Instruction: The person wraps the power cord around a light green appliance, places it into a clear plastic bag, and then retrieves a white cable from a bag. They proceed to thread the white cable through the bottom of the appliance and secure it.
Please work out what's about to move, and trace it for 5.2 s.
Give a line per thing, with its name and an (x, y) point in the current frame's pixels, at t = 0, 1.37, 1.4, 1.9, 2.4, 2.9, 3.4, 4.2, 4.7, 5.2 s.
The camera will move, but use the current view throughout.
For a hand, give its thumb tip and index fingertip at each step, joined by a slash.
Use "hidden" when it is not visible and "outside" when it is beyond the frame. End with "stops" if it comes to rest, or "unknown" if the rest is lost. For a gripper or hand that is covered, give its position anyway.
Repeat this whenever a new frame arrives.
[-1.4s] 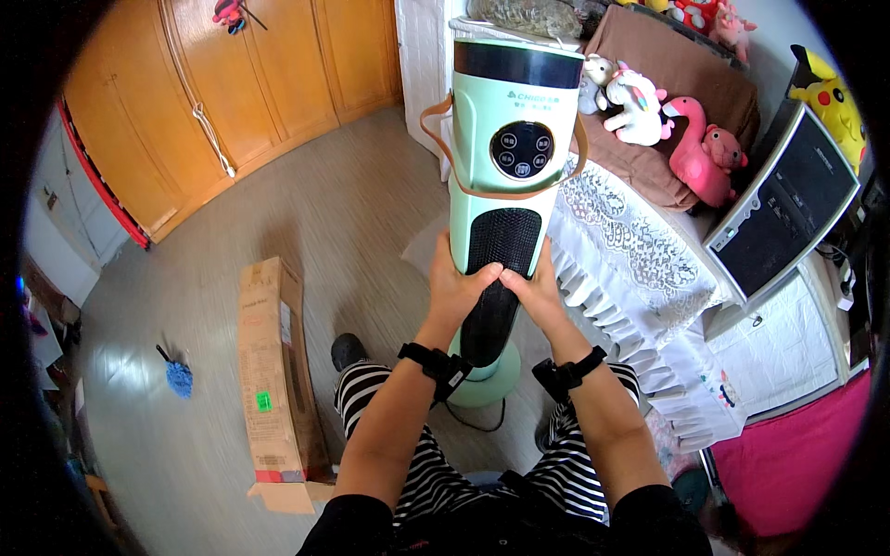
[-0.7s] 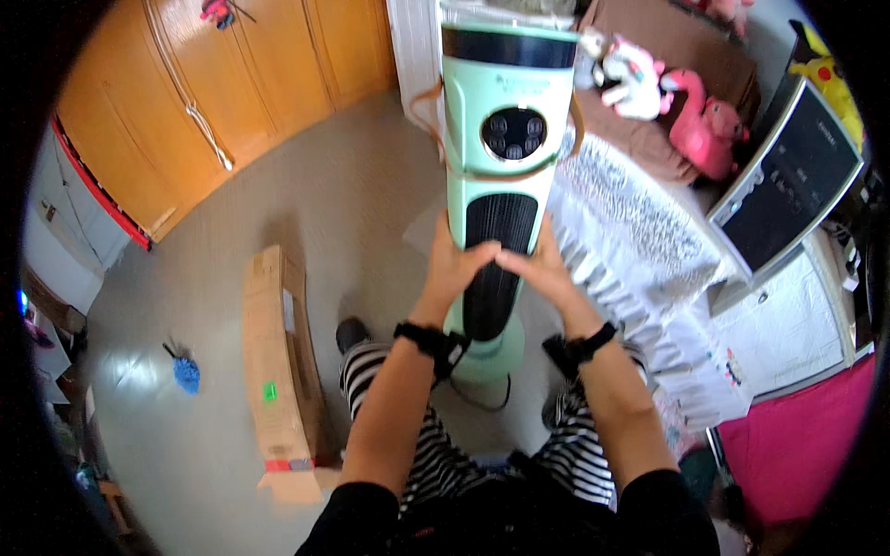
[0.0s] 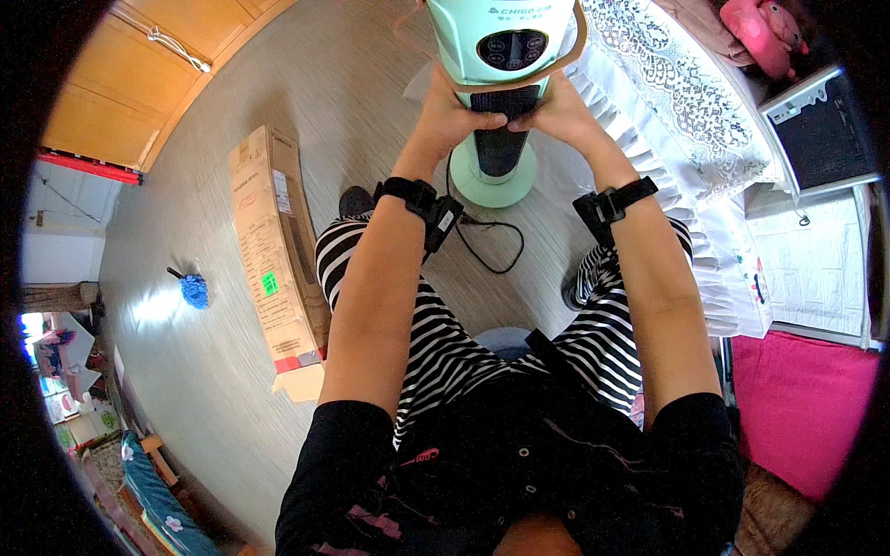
light green tower heater: (501, 86) (485, 77) stops
black power cord: (508, 261) (508, 261) (508, 261) (508, 261) (508, 261) (498, 284) (483, 295) (436, 264) (281, 111) outside
left hand: (505, 116)/(492, 70) (463, 103)/(449, 54) (466, 100)/(451, 49) (399, 95)/(390, 72) (319, 140)/(303, 123) (316, 154)/(302, 143) (327, 148)/(313, 137) (319, 134)/(306, 127) (321, 134)/(235, 100) (403, 81)/(401, 77)
right hand: (513, 119)/(526, 57) (512, 95)/(535, 38) (516, 92)/(539, 34) (533, 132)/(531, 134) (489, 240)/(499, 211) (492, 265)/(500, 255) (473, 276)/(482, 268) (420, 232)/(419, 215) (226, 40)/(207, 8) unknown

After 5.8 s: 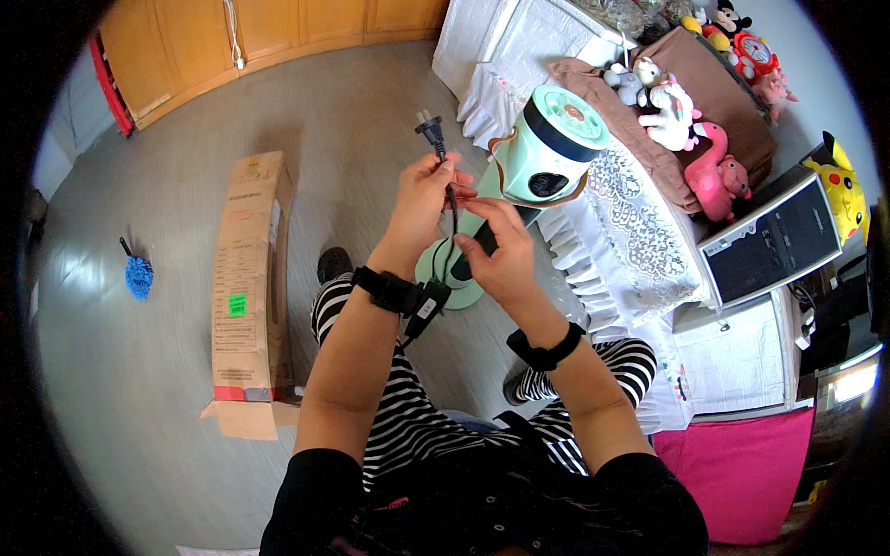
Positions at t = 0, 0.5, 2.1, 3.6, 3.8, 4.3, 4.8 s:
black power cord: (453, 215) (460, 179) (506, 206) (484, 209) (497, 201) (474, 178) (471, 249)
left hand: (452, 165)/(460, 154) (451, 193)/(460, 180) (477, 150)/(499, 191) (505, 231)/(503, 239) (502, 207)/(506, 222) (460, 181)/(466, 199) (475, 198)/(475, 204)
right hand: (466, 237)/(475, 203) (491, 215)/(500, 176) unknown

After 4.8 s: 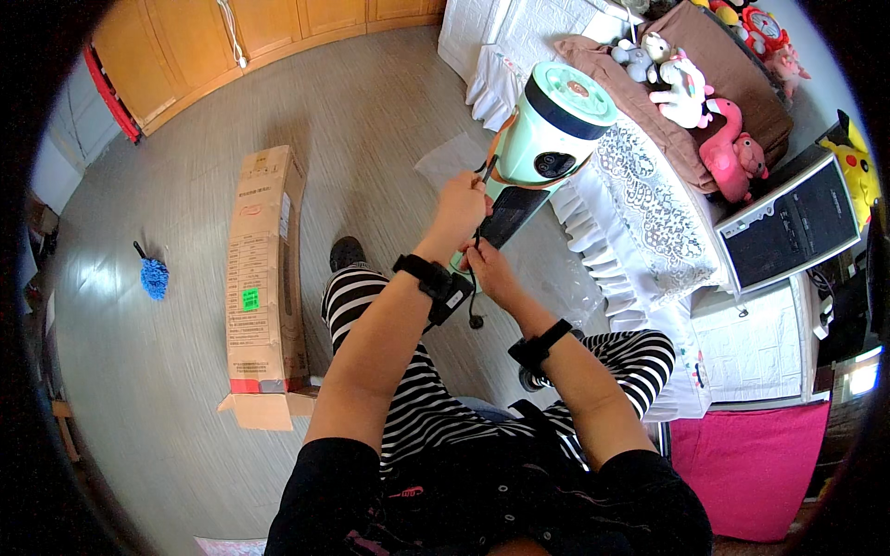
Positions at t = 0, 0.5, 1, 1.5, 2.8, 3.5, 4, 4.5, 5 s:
black power cord: (478, 234) (481, 236) (491, 257) (490, 304) (527, 207) (635, 168) (575, 211) (565, 216) (564, 205)
left hand: (481, 182)/(482, 188) (493, 167)/(499, 176) (498, 174)/(499, 178) (511, 186)/(509, 189) (519, 191)/(516, 188) (504, 172)/(504, 175) (514, 179)/(513, 193) (518, 178)/(522, 185) (517, 185)/(519, 187)
right hand: (468, 249)/(462, 251) (475, 302)/(479, 303) (515, 313)/(521, 317) (546, 242)/(544, 231) (526, 191)/(547, 176) (769, 192)/(763, 181) (617, 258)/(603, 257) (529, 272)/(524, 274) (574, 210)/(565, 209)

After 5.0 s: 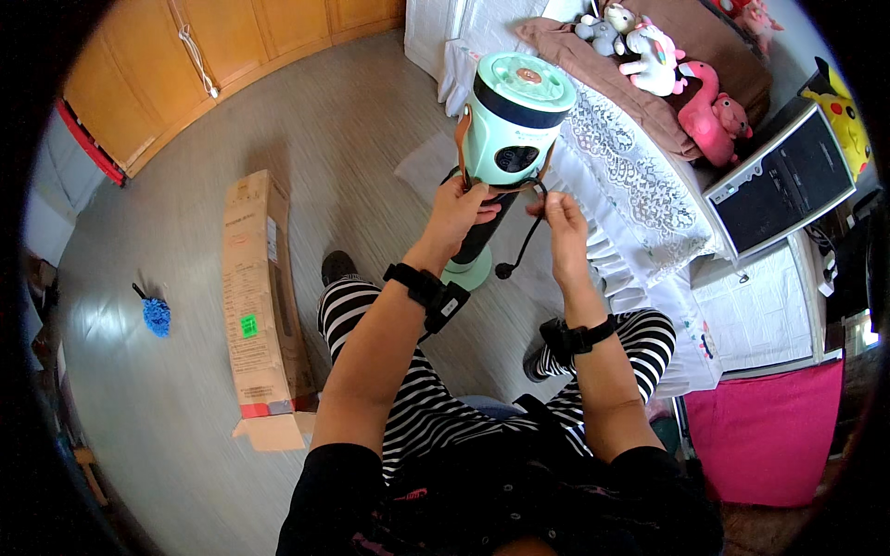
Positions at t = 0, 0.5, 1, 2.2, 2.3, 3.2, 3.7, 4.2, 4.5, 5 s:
black power cord: (538, 195) (535, 190) (530, 190) (518, 228) (520, 230) (525, 245) (530, 223) (539, 221) (535, 221) (521, 194)
left hand: (486, 181)/(490, 182) (480, 172)/(502, 182) (496, 186)/(507, 186) (510, 188)/(517, 187) (511, 186)/(518, 188) (517, 189)/(520, 196) (519, 194)/(524, 202) (528, 196)/(534, 205) (527, 199)/(532, 205) (524, 193)/(531, 197)
right hand: (549, 198)/(540, 198) (544, 216)/(537, 195) (540, 203)/(536, 196) (503, 277)/(501, 276) (503, 299)/(505, 298) (547, 216)/(548, 199) (531, 207)/(530, 194) (529, 207)/(527, 196) (538, 192)/(541, 178) (521, 208)/(531, 172)

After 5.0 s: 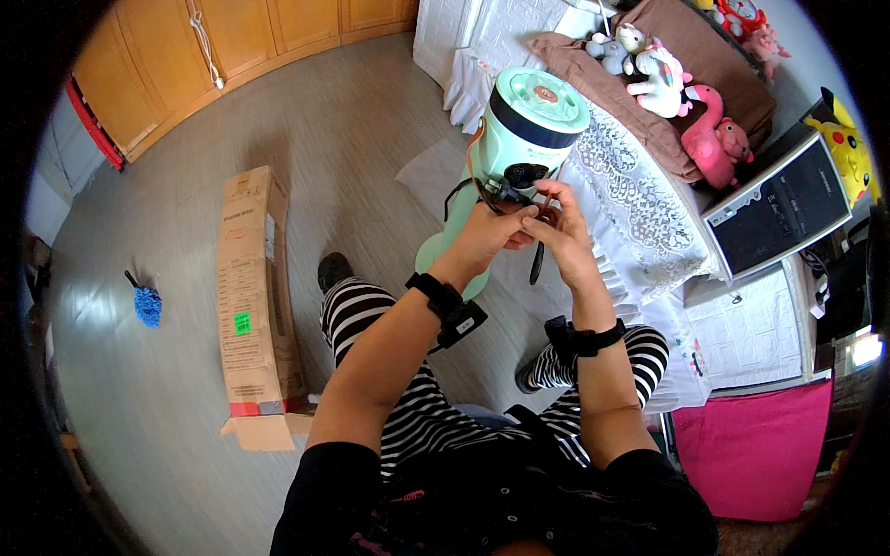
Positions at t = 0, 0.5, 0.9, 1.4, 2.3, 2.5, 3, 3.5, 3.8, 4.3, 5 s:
black power cord: (528, 208) (516, 206) (509, 221) (530, 223) (537, 221) (537, 220) (533, 220) (527, 218) (532, 217) (529, 219) (521, 220)
left hand: (532, 208)/(537, 212) (527, 219)/(534, 205) (528, 217)/(534, 197) (533, 224)/(544, 216) (531, 221)/(537, 211) (531, 231)/(538, 211) (536, 241)/(539, 215) (530, 238)/(529, 216) (517, 226)/(515, 216) (495, 206)/(502, 197) (482, 183)/(478, 198)
right hand: (528, 223)/(539, 187) (532, 220)/(536, 192) (528, 229)/(516, 215) (553, 259)/(532, 249) (536, 256)/(554, 238) (553, 246)/(562, 242) (546, 248)/(560, 241) (540, 255)/(546, 243) (552, 246)/(557, 232) (556, 245)/(565, 241) (532, 234)/(539, 226)

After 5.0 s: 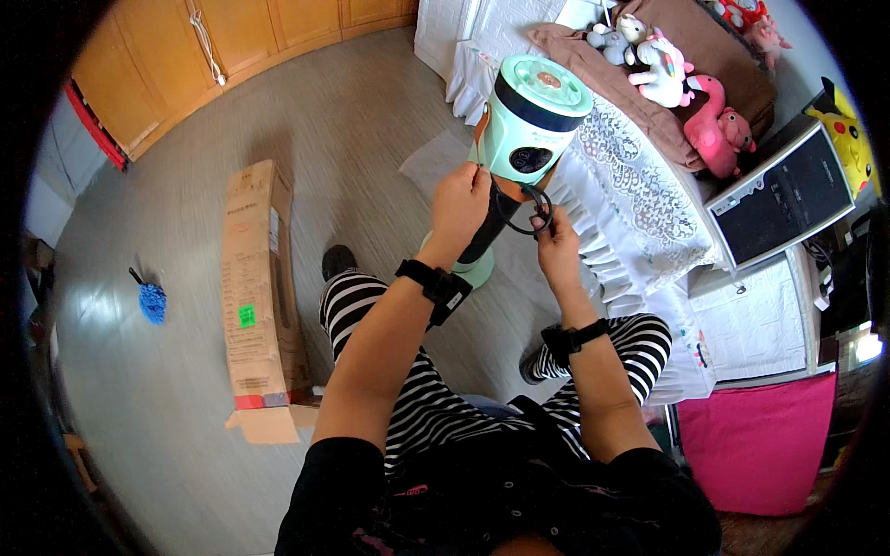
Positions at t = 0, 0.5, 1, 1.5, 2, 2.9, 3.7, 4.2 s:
clear plastic bag: (519, 261) (519, 261) (519, 261) (519, 261) (519, 261) (550, 244) (569, 190) (624, 144)
left hand: (485, 171)/(482, 186) (487, 172)/(476, 189) (475, 174)/(471, 155) (415, 178)/(411, 166) (443, 178)/(442, 167) (433, 190)/(432, 182) (476, 193)/(453, 163) (519, 160)/(489, 123)
right hand: (535, 222)/(543, 214) (562, 220)/(566, 197) (540, 218)/(542, 198) (582, 260)/(580, 246) (592, 268)/(593, 256) (564, 307)/(579, 313) (582, 172)/(581, 173) (660, 72)/(657, 69)

